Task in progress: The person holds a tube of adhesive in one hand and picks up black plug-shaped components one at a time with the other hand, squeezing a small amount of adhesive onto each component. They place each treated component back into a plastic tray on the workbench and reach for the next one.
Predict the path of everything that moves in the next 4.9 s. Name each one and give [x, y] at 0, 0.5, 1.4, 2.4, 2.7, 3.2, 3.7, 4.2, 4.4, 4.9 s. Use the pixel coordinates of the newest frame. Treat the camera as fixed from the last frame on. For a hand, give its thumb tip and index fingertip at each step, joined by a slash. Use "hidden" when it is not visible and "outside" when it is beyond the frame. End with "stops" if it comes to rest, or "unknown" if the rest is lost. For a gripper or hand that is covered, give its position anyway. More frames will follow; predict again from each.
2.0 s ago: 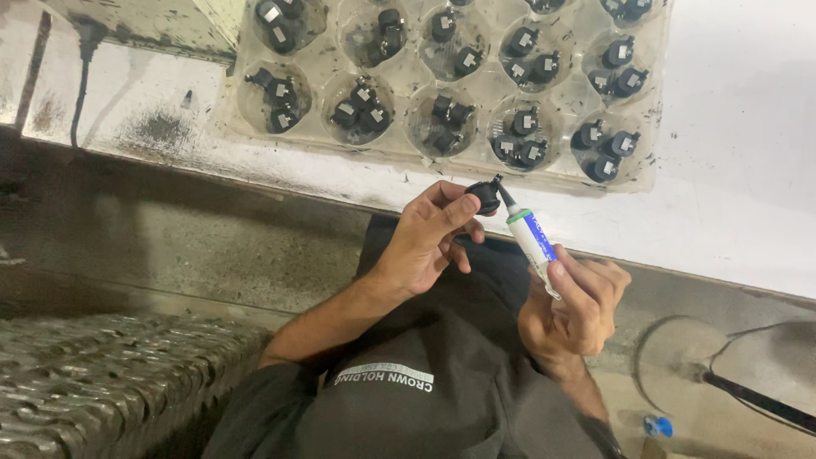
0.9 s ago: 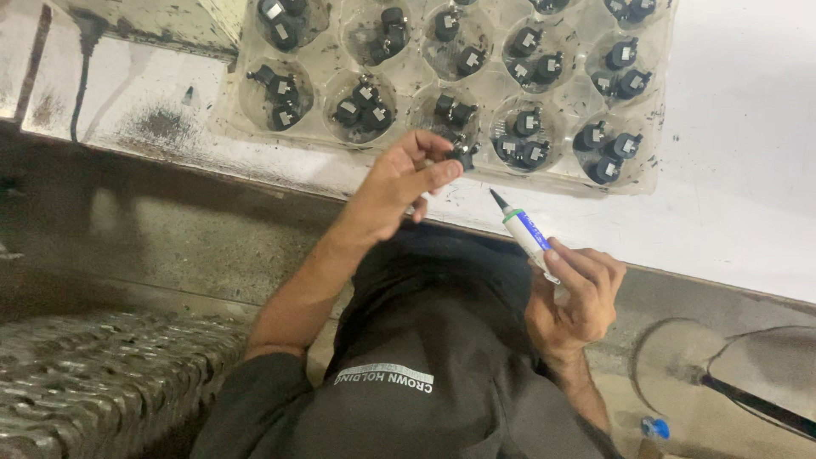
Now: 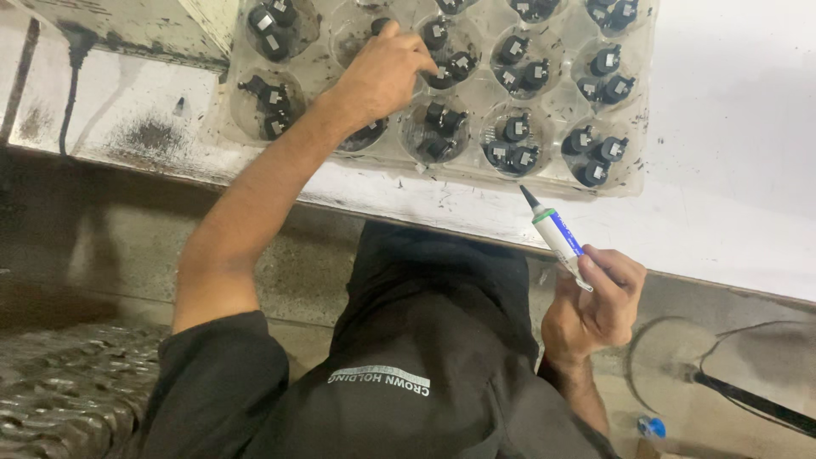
white and blue adhesive tube: [558, 237] [560, 236] [586, 231] [586, 227] [591, 228] [588, 221] [564, 224] [552, 231] [546, 238] [514, 240]
black plug-shaped component: [436, 115] [436, 115] [436, 115] [436, 115] [436, 115] [476, 178] [525, 256] [511, 245] [466, 180] [462, 177]
left hand: [409, 76]/[432, 73] [429, 64]/[443, 53] [444, 74]/[447, 61] [429, 62]/[439, 58] [445, 71]/[431, 63] [440, 109]/[431, 99] [513, 263]/[528, 236] [508, 263]/[519, 229] [458, 204]/[460, 166] [455, 200]/[456, 161]
right hand: [561, 262]/[581, 260] [564, 260]/[584, 257] [593, 258]/[612, 249] [597, 257]/[614, 248] [602, 253]/[618, 245] [591, 249]/[611, 247] [573, 253]/[591, 252] [554, 261]/[578, 262] [550, 263]/[571, 264] [515, 264]/[539, 267]

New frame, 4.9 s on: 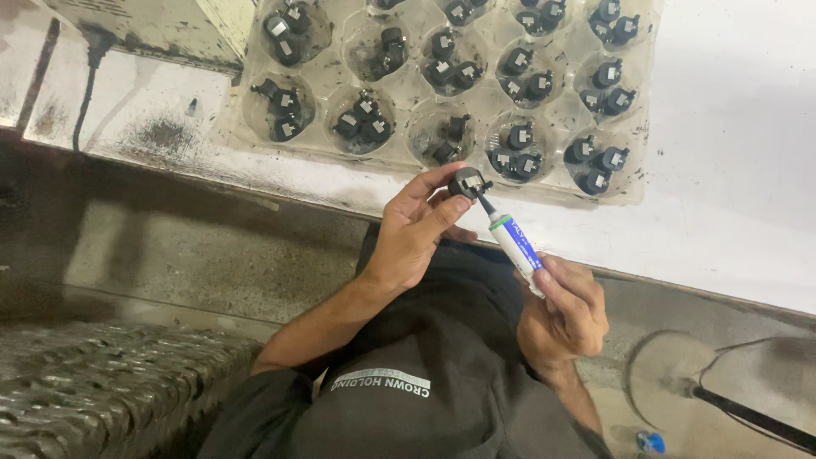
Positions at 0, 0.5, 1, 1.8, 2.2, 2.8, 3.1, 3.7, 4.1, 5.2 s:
white and blue adhesive tube: [516, 246] [512, 246] [510, 251] [525, 248] [521, 244] [517, 246] [515, 246] [515, 248] [516, 251] [557, 237]
black plug-shaped component: [467, 184] [463, 187] [461, 188] [467, 200] [471, 204] [468, 204] [466, 204] [466, 206] [467, 207] [428, 118]
left hand: [459, 206]/[461, 168] [457, 208]/[459, 171] [454, 207]/[456, 171] [454, 203]/[454, 202] [457, 207]/[456, 205] [456, 206]/[453, 204] [454, 205]/[453, 204] [452, 204]/[456, 208] [449, 203]/[455, 211] [434, 129]/[428, 111]
right hand: [517, 270]/[540, 273] [516, 269]/[538, 273] [514, 273]/[535, 277] [529, 270]/[550, 278] [526, 264]/[544, 270] [521, 268]/[540, 271] [516, 269]/[537, 273] [518, 272]/[540, 276] [519, 274]/[541, 278] [560, 261]/[581, 259]

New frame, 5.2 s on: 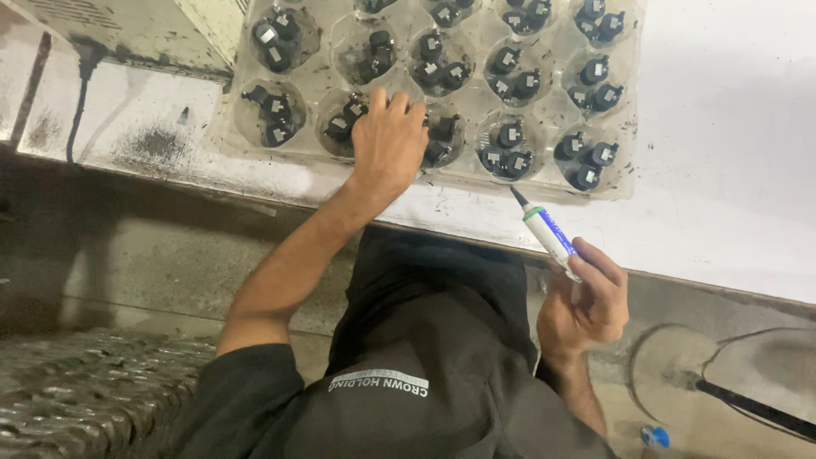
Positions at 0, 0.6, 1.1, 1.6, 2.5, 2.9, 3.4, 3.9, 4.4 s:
white and blue adhesive tube: [549, 235] [563, 232] [564, 234] [536, 256] [519, 256] [514, 255] [512, 256] [511, 258] [524, 258]
black plug-shaped component: [435, 152] [434, 152] [425, 149] [512, 284] [464, 195] [461, 195] [459, 198] [456, 196] [462, 208]
left hand: [426, 132]/[419, 115] [442, 161]/[428, 151] [426, 159]/[417, 150] [513, 276]/[519, 271] [449, 213]/[460, 178] [447, 214]/[456, 179] [447, 216]/[454, 181] [442, 213]/[452, 180] [447, 214]/[449, 210]
right hand: [554, 259]/[574, 256] [573, 254]/[599, 246] [571, 259]/[590, 255] [537, 279]/[561, 285] [524, 273]/[549, 276] [520, 271]/[541, 272] [521, 271]/[541, 274] [519, 273]/[538, 276] [523, 273]/[545, 281]

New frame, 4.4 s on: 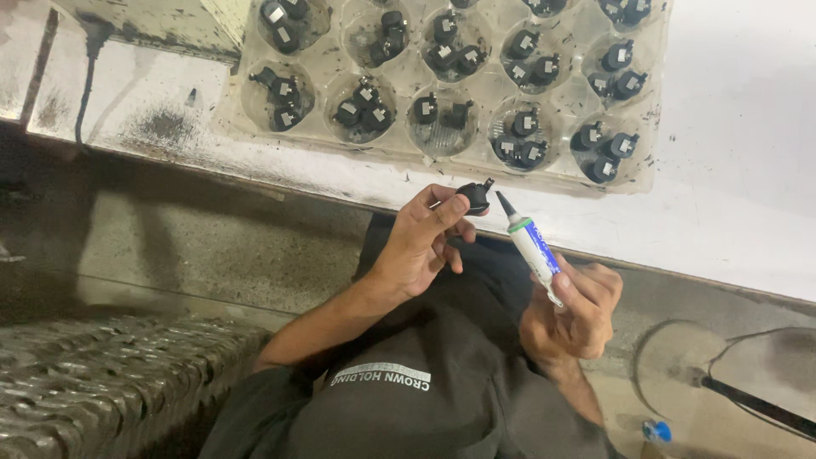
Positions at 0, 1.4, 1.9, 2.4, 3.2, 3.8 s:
white and blue adhesive tube: [534, 250] [518, 241] [511, 240] [528, 231] [580, 225] [586, 222]
black plug-shaped component: [473, 198] [469, 197] [460, 188] [439, 123] [436, 133] [433, 140]
black plug-shaped component: [456, 115] [456, 115] [456, 115] [456, 115] [484, 167] [507, 209]
left hand: [457, 203]/[459, 198] [451, 200]/[457, 202] [434, 187]/[452, 199] [426, 141]/[438, 114] [466, 126]/[465, 104] [499, 228]/[497, 197]
right hand: [532, 266]/[556, 274] [522, 261]/[542, 267] [518, 262]/[534, 263] [538, 253]/[552, 250] [588, 250]/[610, 245] [597, 248]/[616, 237]

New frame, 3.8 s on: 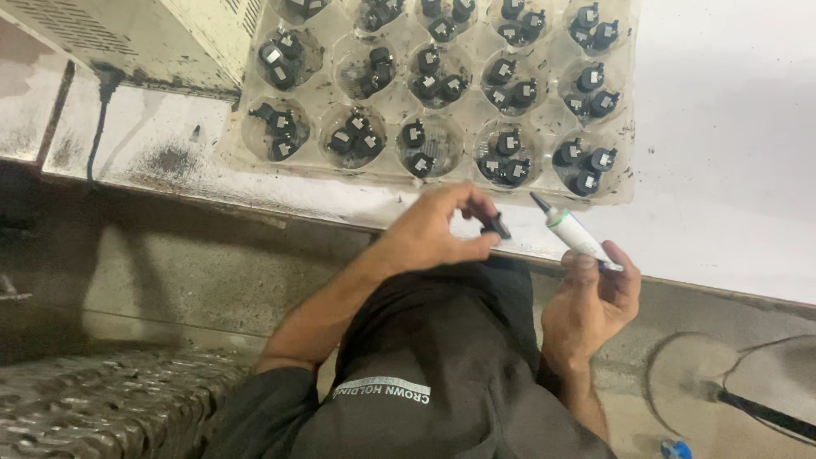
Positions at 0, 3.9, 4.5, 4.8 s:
white and blue adhesive tube: [575, 236] [565, 264] [540, 266] [522, 258]
black plug-shaped component: [496, 226] [552, 309] [520, 302] [511, 289]
left hand: [491, 245]/[488, 215] outside [507, 323]/[520, 294] [499, 303]/[509, 274]
right hand: [588, 260]/[605, 249] [575, 294]/[596, 287] [544, 291]/[568, 291] [533, 282]/[554, 278]

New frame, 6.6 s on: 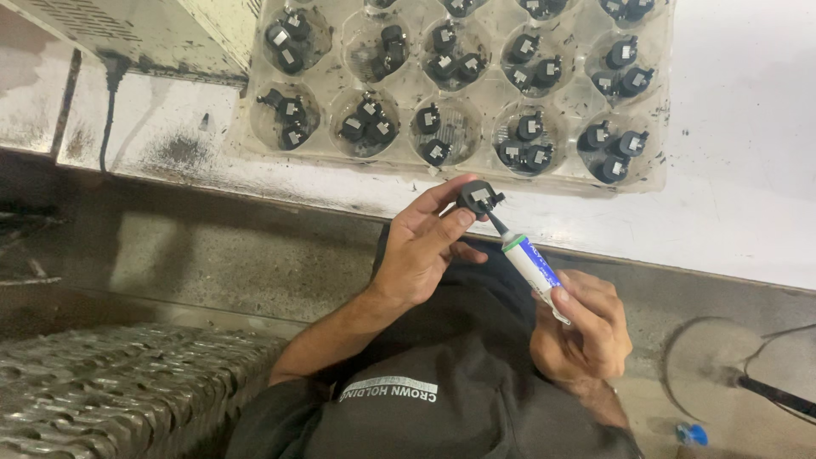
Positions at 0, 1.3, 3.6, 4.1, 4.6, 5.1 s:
white and blue adhesive tube: [532, 265] [534, 262] [565, 246] [572, 245] [603, 233] [603, 230]
black plug-shaped component: [477, 198] [480, 215] [465, 125] stops
left hand: [462, 217]/[470, 178] [462, 218]/[463, 218] unknown
right hand: [540, 288]/[558, 290] [543, 282]/[556, 288] [575, 272]/[593, 265] [584, 270]/[601, 265] [615, 259]/[628, 254] [608, 252]/[621, 256]

